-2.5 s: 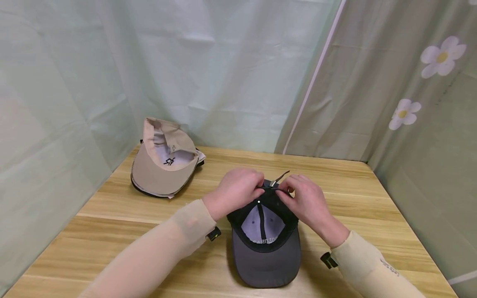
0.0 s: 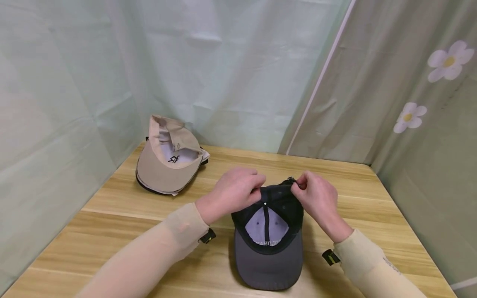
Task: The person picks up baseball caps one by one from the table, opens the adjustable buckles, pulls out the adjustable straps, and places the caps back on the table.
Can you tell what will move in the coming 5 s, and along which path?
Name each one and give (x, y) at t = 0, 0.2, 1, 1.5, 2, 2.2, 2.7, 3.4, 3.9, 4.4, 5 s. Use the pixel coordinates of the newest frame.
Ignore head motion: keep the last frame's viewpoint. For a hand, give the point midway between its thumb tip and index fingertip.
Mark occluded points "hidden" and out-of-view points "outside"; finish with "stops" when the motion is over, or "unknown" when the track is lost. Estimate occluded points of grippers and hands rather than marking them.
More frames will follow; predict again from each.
dark gray baseball cap: (268, 237) (268, 237) (269, 237) (269, 237) (269, 237) (269, 237) (269, 237) (269, 237) (267, 235) (266, 228) (252, 206)
left hand: (247, 190) (245, 184) (239, 174) (242, 185) (235, 195) (231, 200) (227, 220) (229, 233) (229, 230) (229, 220) (216, 192)
right hand: (289, 187) (290, 188) (283, 194) (280, 198) (285, 201) (287, 203) (290, 220) (292, 233) (290, 234) (287, 230) (279, 220)

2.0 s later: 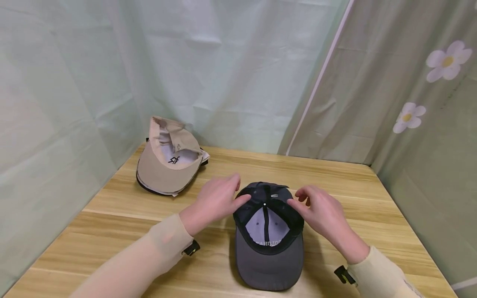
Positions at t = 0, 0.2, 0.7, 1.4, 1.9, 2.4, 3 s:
dark gray baseball cap: (268, 238) (268, 238) (268, 238) (268, 237) (267, 235) (265, 228) (251, 206)
left hand: (234, 196) (230, 200) (226, 220) (228, 233) (228, 230) (228, 220) (216, 192)
right hand: (285, 201) (287, 203) (289, 220) (291, 233) (289, 234) (287, 230) (279, 220)

